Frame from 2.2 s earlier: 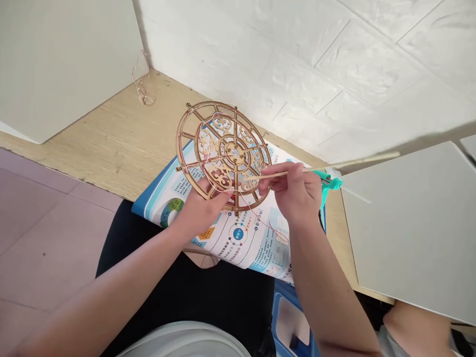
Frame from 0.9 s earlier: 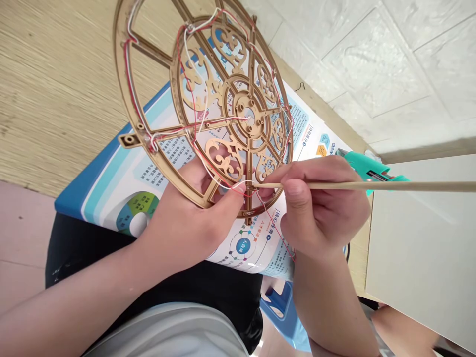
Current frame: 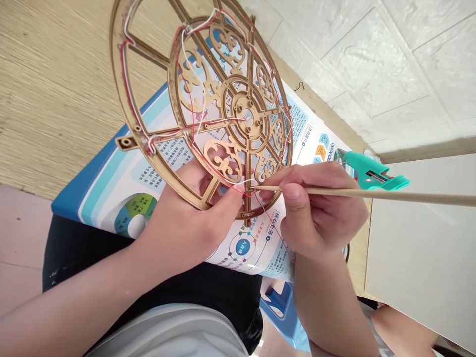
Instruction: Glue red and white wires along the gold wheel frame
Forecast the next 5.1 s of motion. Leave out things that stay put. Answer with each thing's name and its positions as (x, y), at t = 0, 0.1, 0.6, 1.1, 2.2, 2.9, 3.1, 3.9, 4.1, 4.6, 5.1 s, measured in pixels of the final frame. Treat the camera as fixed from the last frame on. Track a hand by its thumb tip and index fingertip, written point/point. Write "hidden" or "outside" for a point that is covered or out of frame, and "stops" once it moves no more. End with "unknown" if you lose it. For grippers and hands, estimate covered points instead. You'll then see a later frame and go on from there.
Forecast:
gold wheel frame with red and white wires: (214, 104) (214, 104) (219, 102) (222, 100) (221, 99) (222, 102) (224, 100) (221, 106) (220, 102) (224, 103) (219, 97)
long wooden stick: (364, 194) (366, 194) (390, 209) (387, 205) (372, 196) (363, 198) (367, 178) (357, 204) (358, 212) (376, 207) (360, 215)
left hand: (247, 179)/(255, 172) (247, 179)/(253, 171) (247, 180)/(244, 171) (251, 179)/(252, 168) (250, 182)/(253, 173) (252, 186)/(253, 175) (254, 190)/(258, 176) (252, 187)/(251, 175) (252, 192)/(253, 180) (253, 188)/(255, 174) (258, 194)/(257, 172)
right hand: (280, 185)/(274, 191) (279, 186)/(275, 192) (270, 193)/(279, 197) (262, 192)/(272, 201) (279, 192)/(279, 198) (266, 194)/(272, 201) (276, 182)/(273, 194) (274, 197)/(279, 205) (267, 196)/(283, 207) (308, 169)/(293, 205) (302, 173)/(299, 224)

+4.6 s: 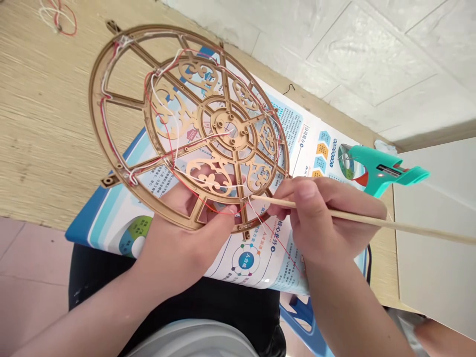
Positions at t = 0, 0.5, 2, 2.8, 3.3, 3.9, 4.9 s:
gold wheel frame with red and white wires: (202, 127) (196, 123) (194, 126) (197, 123) (201, 111) (205, 116) (203, 119)
long wooden stick: (363, 219) (350, 228) (347, 221) (361, 232) (353, 227) (338, 229) (329, 229)
left hand: (242, 202)/(243, 187) (247, 209)/(244, 187) (242, 203)/(244, 195) (241, 201)/(240, 187) (232, 196)/(234, 184) (237, 200)/(242, 199) (238, 197)/(236, 178)
right hand: (288, 182)/(282, 219) (285, 186)/(292, 238) (271, 186)/(294, 227) (259, 192)/(291, 230) (261, 188)/(279, 226) (260, 191)/(281, 230) (259, 192)/(280, 229)

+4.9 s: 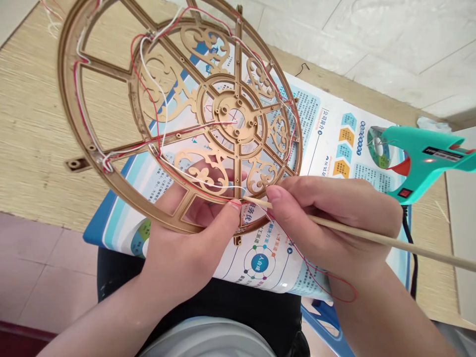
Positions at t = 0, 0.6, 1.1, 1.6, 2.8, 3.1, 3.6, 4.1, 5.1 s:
gold wheel frame with red and white wires: (198, 111) (199, 111) (198, 110) (193, 115) (202, 101) (216, 94) (225, 88) (214, 98) (210, 110)
long wooden stick: (361, 233) (361, 230) (353, 216) (352, 217) (387, 223) (404, 230) (397, 225) (368, 244) (348, 230)
left hand: (244, 196)/(239, 175) (245, 199)/(242, 181) (244, 201)/(240, 188) (247, 200)/(245, 175) (255, 211)/(264, 198) (256, 209)/(266, 184) (258, 210)/(264, 170) (253, 211)/(252, 175) (248, 215)/(245, 208)
right hand: (268, 189)/(296, 232) (268, 188)/(297, 232) (267, 182)/(298, 230) (268, 182)/(304, 230) (268, 180)/(322, 236) (270, 181)/(323, 235) (278, 181)/(321, 235) (275, 196)/(312, 243) (265, 201)/(313, 237)

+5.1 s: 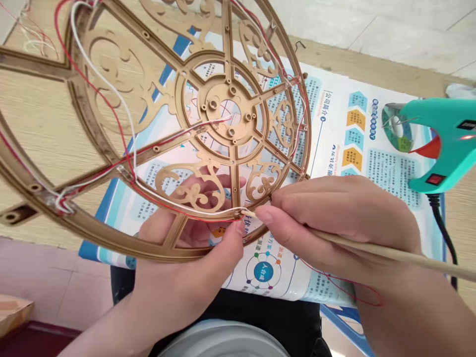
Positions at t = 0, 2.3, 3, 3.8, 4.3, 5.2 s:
long wooden stick: (361, 246) (353, 249) (351, 264) (357, 254) (343, 252) (393, 256)
left hand: (243, 224)/(235, 219) (241, 229)/(250, 217) (241, 232)/(244, 224) (241, 225)/(250, 208) unknown
right hand: (256, 211)/(317, 252) (248, 201)/(288, 247) (245, 209)/(280, 252) (246, 201)/(280, 246) (243, 200)/(299, 250) (252, 192)/(314, 248)

